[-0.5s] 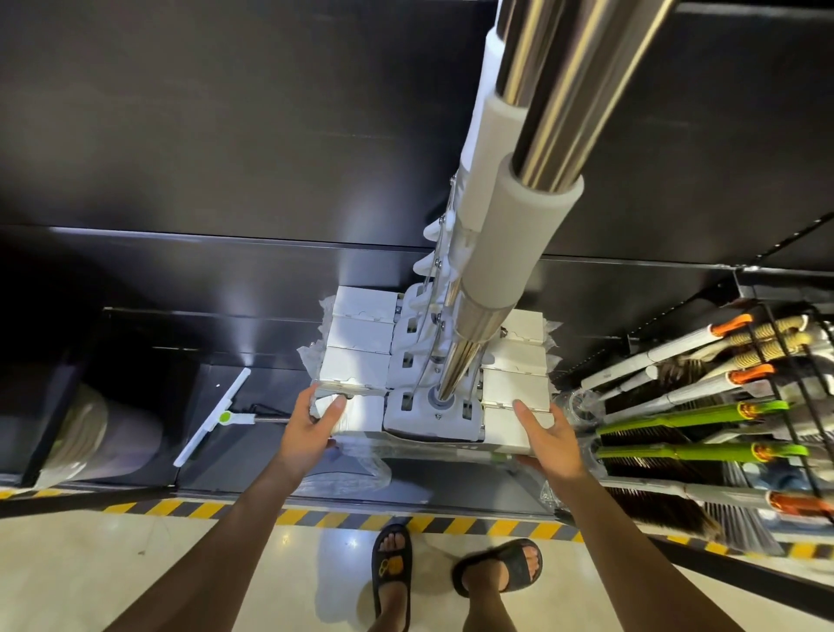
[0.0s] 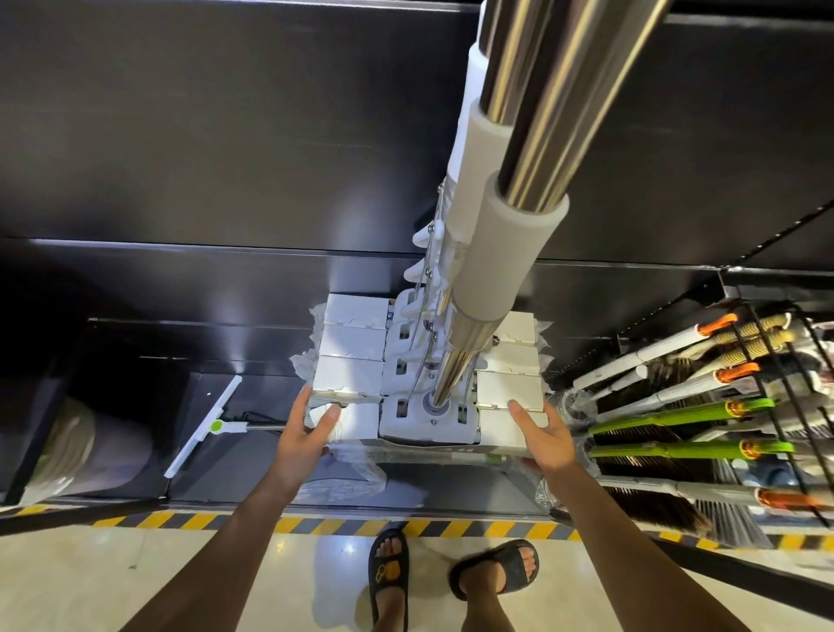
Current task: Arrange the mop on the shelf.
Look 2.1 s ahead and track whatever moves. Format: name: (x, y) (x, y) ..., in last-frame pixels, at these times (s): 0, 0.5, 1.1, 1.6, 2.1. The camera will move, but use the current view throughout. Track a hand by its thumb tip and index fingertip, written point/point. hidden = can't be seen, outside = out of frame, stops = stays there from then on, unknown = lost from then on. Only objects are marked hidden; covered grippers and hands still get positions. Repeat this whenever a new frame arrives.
bunch of white sponge mops with steel handles: (438, 362) (438, 362) (437, 365) (443, 367) (454, 366)
left hand: (336, 410)/(316, 386) (336, 374)/(318, 352) (321, 335)/(308, 325) (329, 334)/(328, 318) (345, 365)/(334, 339)
right hand: (512, 411)/(519, 400) (518, 372)/(524, 360) (545, 332)/(545, 329) (533, 329)/(543, 329) (538, 376)/(540, 347)

